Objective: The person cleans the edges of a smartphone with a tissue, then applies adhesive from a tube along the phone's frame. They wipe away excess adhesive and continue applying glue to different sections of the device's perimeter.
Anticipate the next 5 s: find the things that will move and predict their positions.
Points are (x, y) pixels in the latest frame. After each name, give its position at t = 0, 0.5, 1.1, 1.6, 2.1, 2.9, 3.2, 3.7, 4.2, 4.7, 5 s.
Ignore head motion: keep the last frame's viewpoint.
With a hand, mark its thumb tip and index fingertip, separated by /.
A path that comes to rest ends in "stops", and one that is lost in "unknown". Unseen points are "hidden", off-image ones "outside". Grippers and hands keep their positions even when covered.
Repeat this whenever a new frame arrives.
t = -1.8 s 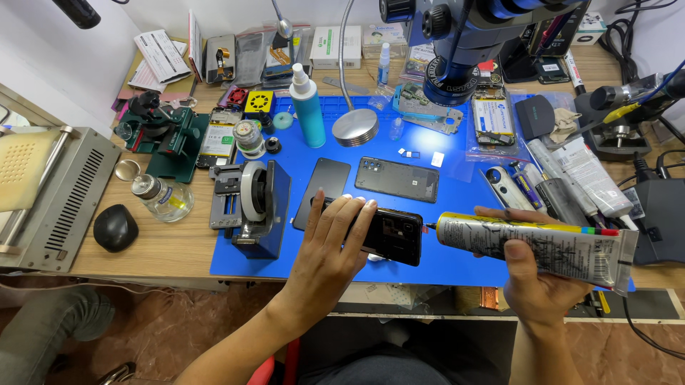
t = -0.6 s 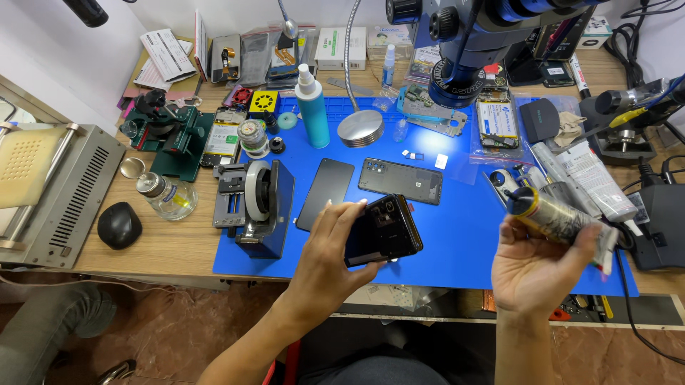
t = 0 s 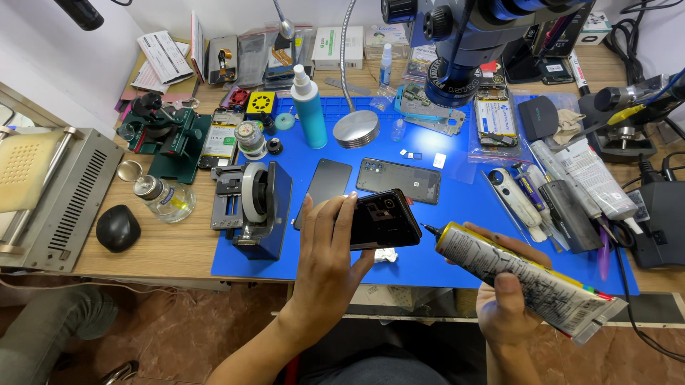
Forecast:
silver and yellow adhesive tube: (527, 279) (521, 278) (519, 279) (518, 280) (517, 280) (515, 281) (513, 282) (515, 280) (514, 262) (504, 223) (487, 227)
left hand: (372, 236)/(355, 197) (371, 236)/(356, 197) (371, 236)/(355, 197) (368, 236)/(352, 196) (367, 236)/(350, 194) (368, 243)/(350, 194) (371, 244)/(351, 194) (371, 245)/(350, 195) (374, 245)/(352, 196) (384, 263)/(365, 202) (387, 270)/(372, 206)
right hand: (503, 273)/(501, 239) (497, 270)/(498, 239) (493, 269)/(496, 240) (493, 270)/(494, 242) (490, 271)/(493, 242) (490, 272)/(491, 243) (487, 272)/(489, 244) (489, 271)/(491, 243) (502, 259)/(488, 237) (487, 234)/(487, 208) (482, 232)/(478, 207)

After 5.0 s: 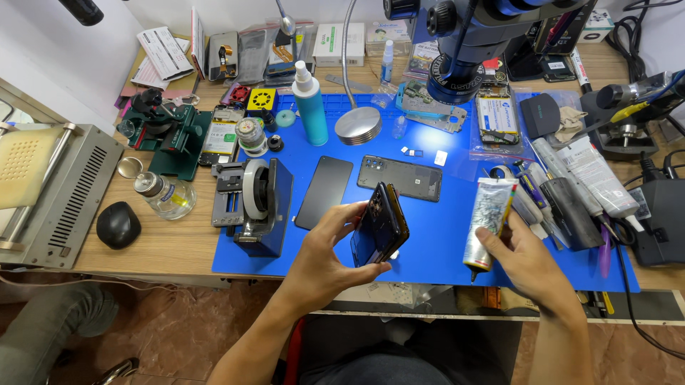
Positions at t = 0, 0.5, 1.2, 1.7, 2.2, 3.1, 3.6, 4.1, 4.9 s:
black smartphone with Meetoo screen film: (379, 226) (382, 223) (365, 225) (353, 208) (348, 208) (253, 270) (256, 274) (278, 293) (300, 301)
crumpled white tissue: (393, 255) (393, 255) (393, 255) (393, 255) (393, 255) (393, 255) (379, 249) (387, 182) (387, 182)
white-edged desk drawer: (501, 304) (501, 304) (501, 304) (501, 304) (501, 304) (501, 304) (501, 304) (501, 304) (459, 313)
left hand: (387, 268)/(372, 203) (391, 263)/(380, 203) (359, 226)/(376, 213) (335, 206)/(360, 197) (330, 205)/(358, 196) (220, 290)/(271, 235) (226, 294)/(278, 239) (249, 317)/(305, 256) (277, 323)/(324, 265)
right hand: (482, 229)/(478, 205) (475, 226)/(493, 210) (439, 271)/(440, 272) (424, 263)/(423, 266) (512, 230)/(519, 228) (360, 212)/(349, 206) (376, 224)/(378, 226) (414, 234)/(414, 211) (428, 328)/(432, 315)

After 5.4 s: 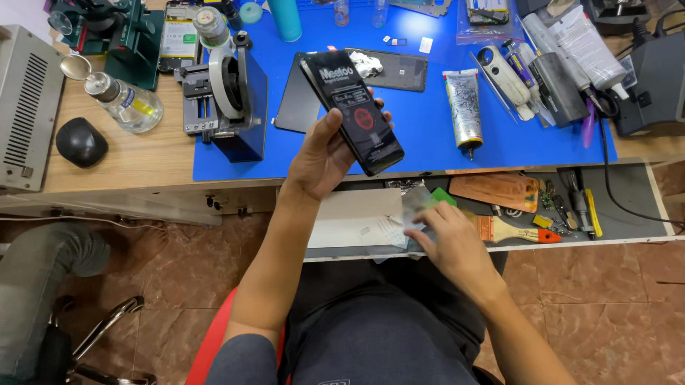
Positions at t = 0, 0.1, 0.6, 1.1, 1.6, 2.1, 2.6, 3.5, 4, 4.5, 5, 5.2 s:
black smartphone with Meetoo screen film: (352, 111) (362, 98) (433, 78) (469, 64) (470, 70) (474, 72) (472, 75) (363, 118) (347, 119) (342, 118) (342, 114) (340, 112)
small white tube cap: hidden hidden (482, 175) (485, 165) (483, 165) (487, 164) (481, 153) (472, 152) stops
clear plastic bag: (417, 205) (417, 205) (417, 205) (417, 205) (417, 205) (417, 205) (417, 205) (409, 216) (412, 210) (412, 200) (406, 214) (406, 214)
left hand: (335, 112)/(369, 96) (343, 98)/(375, 82) (422, 74)/(450, 66) (461, 60)/(477, 63) (463, 66)/(473, 69) (468, 68)/(478, 73) (467, 71)/(478, 72) (343, 113)/(378, 100) (320, 116)/(361, 98) (315, 115)/(353, 98) (320, 109)/(354, 98) (321, 110)/(355, 100)
right hand: (409, 234)/(415, 224) (388, 230)/(396, 213) (480, 178)/(488, 171) (480, 168)/(486, 167) (479, 168)/(485, 167) (483, 167)/(487, 171) (476, 154)/(485, 169) (406, 206)/(401, 198) (406, 195)/(406, 193) (418, 170)/(431, 173) (375, 148)/(378, 130) (369, 142)/(368, 129)

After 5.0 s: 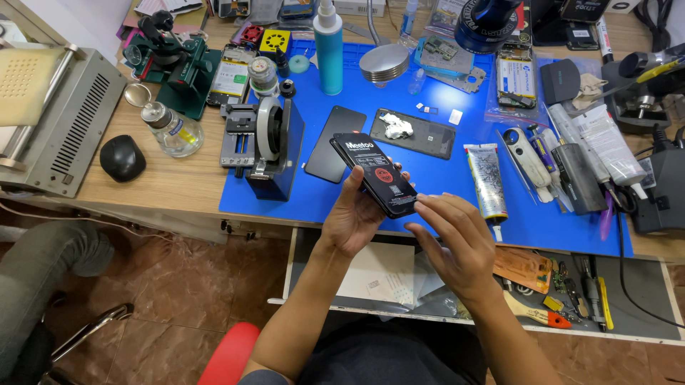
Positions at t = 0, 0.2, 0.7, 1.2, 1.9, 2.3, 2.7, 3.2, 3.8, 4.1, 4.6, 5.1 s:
black smartphone with Meetoo screen film: (376, 174) (377, 175) (376, 177) (375, 179) (375, 184) (375, 186) (380, 196) (404, 221) (413, 227) (409, 229) (384, 203) (371, 208)
left hand: (357, 168)/(388, 160) (358, 169)/(389, 162) (356, 171)/(389, 161) (352, 178)/(392, 158) (346, 191)/(395, 156) (345, 193)/(395, 157) (358, 204)/(396, 167) (387, 229)/(420, 204) (398, 232)/(432, 211) (390, 233)/(427, 208) (352, 205)/(405, 176) (335, 211)/(395, 180)
right hand: (408, 219)/(415, 205) (403, 212)/(406, 203) (404, 210)/(400, 210) (406, 220)/(400, 220) (408, 231)/(399, 229) (410, 234)/(400, 230) (411, 248)/(406, 242) (423, 287)/(419, 238) (428, 300)/(409, 187) (429, 304)/(415, 180) (406, 303)/(428, 195) (431, 301)/(480, 214)

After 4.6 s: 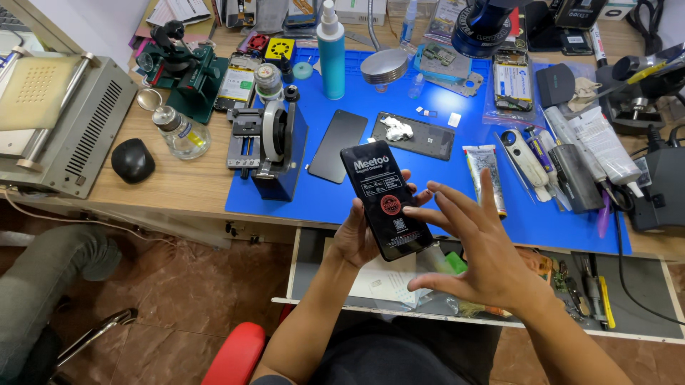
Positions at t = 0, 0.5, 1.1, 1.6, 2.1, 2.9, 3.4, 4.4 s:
black smartphone with Meetoo screen film: (386, 200) (374, 204) (374, 201) (388, 195) (414, 182) (408, 201) stops
crumpled white tissue: (396, 129) (396, 129) (396, 129) (396, 129) (396, 129) (396, 129) (396, 127) (412, 205)
left hand: (356, 201)/(406, 174) (339, 206)/(397, 178) (331, 199)/(397, 177) (391, 215)/(391, 168) (333, 195)/(352, 155) (297, 174)/(321, 140) (299, 176)/(333, 153) (435, 199)/(425, 163)
right hand: (408, 294)/(428, 188) (432, 289)/(478, 204) (384, 279)/(444, 206) (397, 236)/(430, 177) (433, 191)/(462, 157) (418, 218)/(414, 177) (411, 134)/(411, 120) (436, 211)/(430, 198)

